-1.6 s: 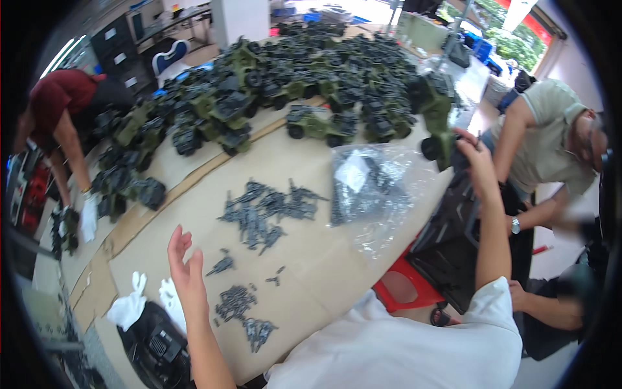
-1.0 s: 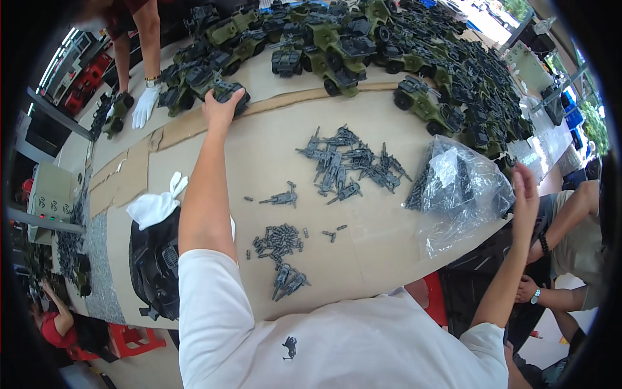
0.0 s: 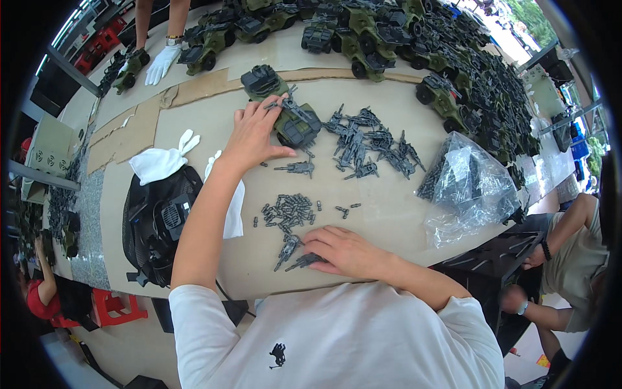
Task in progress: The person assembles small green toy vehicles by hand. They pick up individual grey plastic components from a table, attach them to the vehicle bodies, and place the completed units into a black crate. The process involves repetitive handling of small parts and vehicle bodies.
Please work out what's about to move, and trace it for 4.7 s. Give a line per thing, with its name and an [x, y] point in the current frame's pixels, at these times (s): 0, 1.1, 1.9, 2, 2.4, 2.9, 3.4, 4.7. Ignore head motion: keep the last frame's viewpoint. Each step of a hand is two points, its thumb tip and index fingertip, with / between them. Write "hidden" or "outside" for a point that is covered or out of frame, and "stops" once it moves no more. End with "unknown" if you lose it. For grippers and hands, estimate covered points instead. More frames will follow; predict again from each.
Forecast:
green toy vehicle: [282, 107] [277, 113] [254, 115] [254, 115] [248, 113] [248, 156] [261, 158] [325, 242]
grey toy gun: [306, 261] [388, 182] [315, 80] [300, 64] [290, 76] [351, 150] [345, 159] [398, 278]
left hand: [292, 158]/[281, 103] [260, 96]/[242, 88] [240, 145]/[234, 141] [246, 141]/[245, 139] [249, 115]/[250, 116] [236, 159]/[251, 138] [253, 167]/[258, 140] [337, 289]/[335, 268]
right hand: [316, 262]/[309, 248] [395, 193]/[381, 176] [324, 90]/[314, 90] [306, 75]/[299, 75] [295, 80]/[288, 83] [362, 156]/[339, 147] [348, 177]/[341, 156] [405, 223]/[370, 246]

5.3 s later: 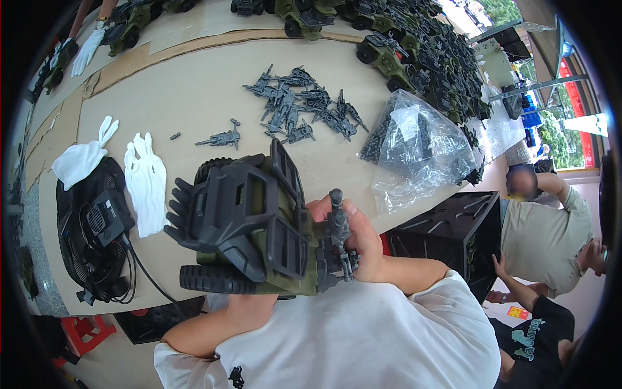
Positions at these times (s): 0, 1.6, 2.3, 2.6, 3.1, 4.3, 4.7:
green toy vehicle: [260, 226] [474, 161] hidden hidden hidden hidden hidden
green toy vehicle: [128, 27] [128, 27] [128, 27] [131, 17] [127, 26] [300, 195] [301, 210]
grey toy gun: [223, 232] [223, 232] [223, 232] [223, 232] [220, 241] [373, 175] [345, 179]
grey toy gun: [223, 139] [223, 139] [223, 139] [231, 133] [244, 151] stops
left hand: [283, 286]/[276, 260] [132, 105]/[130, 96] [137, 47]/[104, 55] [137, 27]/[94, 41] [130, 25]/[96, 48] [256, 241]/[238, 202] [290, 198]/[279, 184]
right hand: [351, 198]/[315, 222] [497, 164]/[499, 162] [256, 157]/[247, 139] [235, 147]/[231, 128] [241, 234]/[220, 224] [371, 189]/[367, 166] [349, 184]/[340, 167]

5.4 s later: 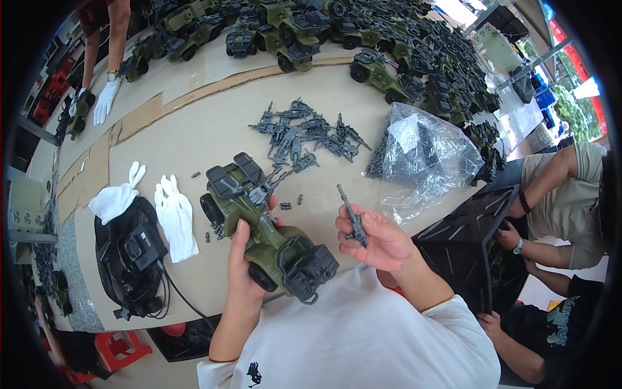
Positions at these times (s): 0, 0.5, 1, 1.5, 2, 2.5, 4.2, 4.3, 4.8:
green toy vehicle: [267, 229] [264, 227] [269, 231] [266, 236] [270, 239] [276, 239] [417, 128] [451, 127] [505, 192]
grey toy gun: [355, 222] [341, 249] [340, 249] [342, 268] [355, 267] [348, 275] hidden hidden hidden
left hand: [237, 219]/[262, 200] [244, 218]/[260, 207] [248, 222]/[266, 213] [257, 237]/[257, 218] [271, 244]/[263, 224] [276, 246]/[270, 226] [250, 216]/[236, 169] [254, 208]/[230, 167] [385, 195]/[412, 173]
right hand: [366, 216]/[336, 211] [352, 240]/[327, 236] [347, 248]/[329, 226] [353, 273]/[329, 246] [359, 247]/[345, 260] [364, 248]/[320, 249] [451, 215]/[455, 164] [476, 195]/[482, 154] [501, 219]/[512, 214]

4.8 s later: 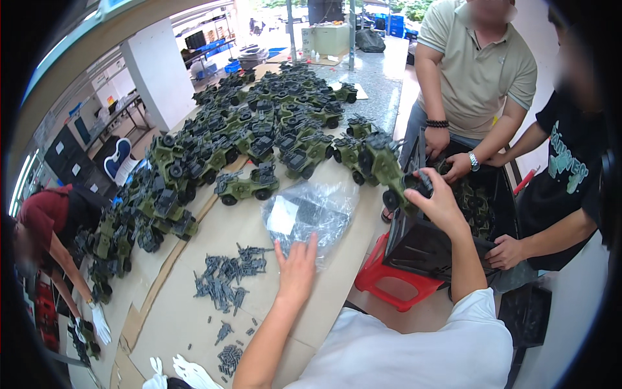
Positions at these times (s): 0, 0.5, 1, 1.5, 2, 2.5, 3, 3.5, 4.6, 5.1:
green toy vehicle: [391, 173] [350, 184] [321, 193] [321, 193] hidden hidden hidden hidden hidden hidden
grey toy gun: [224, 332] [224, 332] [224, 332] [224, 332] [224, 332] [224, 332] [227, 328] [271, 338] [284, 343] [281, 342]
clear plastic bag of grey parts: [307, 216] [291, 239] [281, 256] [297, 243] stops
small grey peg: hidden hidden hidden hidden hidden hidden hidden [273, 327] [290, 335] [293, 332]
left hand: [313, 268]/[314, 237] [235, 262]/[234, 252] [259, 365]/[203, 352] [257, 352]/[215, 340] [220, 376]/[199, 368] [224, 356]/[216, 347] [233, 332]/[222, 318] [277, 350]/[273, 339] [295, 345]/[285, 339] [292, 345]/[283, 339]
right hand: [409, 193]/[419, 174] [366, 205]/[372, 183] [361, 246]/[355, 250] [246, 263]/[239, 236] [234, 297]/[218, 289] [242, 339]/[234, 336] [246, 331]/[242, 327] [278, 329]/[272, 325] [296, 337]/[290, 331] [297, 334]/[294, 328]

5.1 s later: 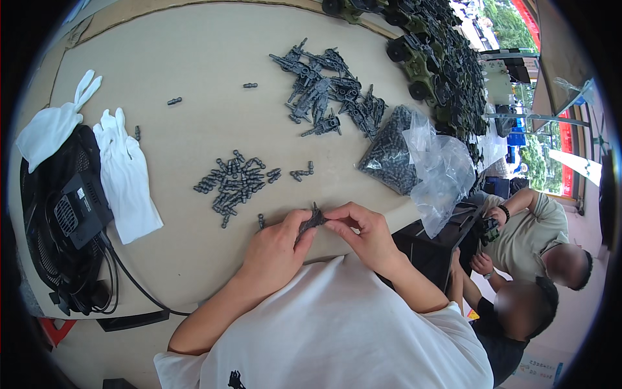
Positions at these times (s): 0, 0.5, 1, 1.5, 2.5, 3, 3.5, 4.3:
left hand: [312, 233]/[306, 216] [313, 234]/[306, 217] [315, 235]/[307, 219] [315, 240]/[307, 224] [312, 243]/[304, 233] [314, 239]/[305, 223] stops
right hand: [329, 227]/[328, 217] [326, 228]/[328, 219] [328, 231]/[332, 221] [329, 233]/[333, 224] [337, 242]/[329, 231] [323, 234]/[334, 226] [336, 237]/[331, 228] [328, 180]/[329, 173]

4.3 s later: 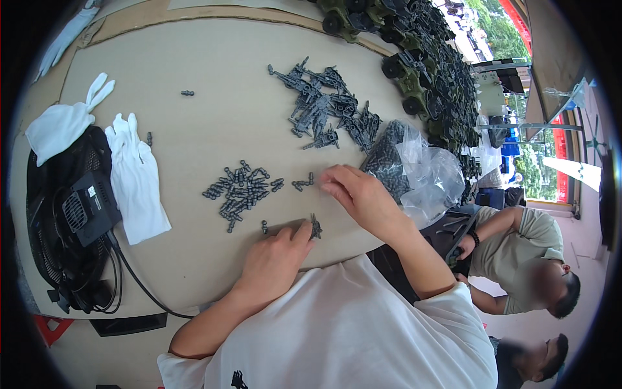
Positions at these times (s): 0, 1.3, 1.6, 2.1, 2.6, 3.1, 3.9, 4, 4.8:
grey toy gun: [309, 230] [274, 212] [274, 212] [274, 212] [274, 212] [274, 212] [274, 212] [274, 212] hidden
grey toy gun: [324, 140] [331, 215] [332, 215] [334, 214] [336, 211] [335, 211] [312, 237] stops
grey toy gun: hidden [304, 120] [304, 120] [304, 120] [304, 120] [304, 120] [304, 120] [304, 120] [322, 204]
small grey peg: [311, 178] [356, 216] [342, 218] [341, 213] hidden hidden hidden hidden hidden
small grey peg: [303, 183] [303, 183] [303, 183] [303, 183] [303, 183] [303, 183] [318, 182] [320, 182] [348, 211]
left hand: [312, 247]/[305, 229] [320, 225]/[329, 210] [321, 226]/[327, 212] [321, 226]/[325, 213] [323, 227]/[327, 216] [325, 230]/[328, 218] [303, 217]/[307, 199] [301, 157]/[298, 142] [312, 212]/[314, 198]
right hand: [327, 191]/[328, 185] [360, 222]/[357, 215] [347, 225]/[344, 217] [344, 221]/[348, 213] [342, 223]/[351, 220] [343, 228]/[348, 224] [313, 192]/[308, 177] [319, 191]/[316, 175] [352, 218]/[350, 209]

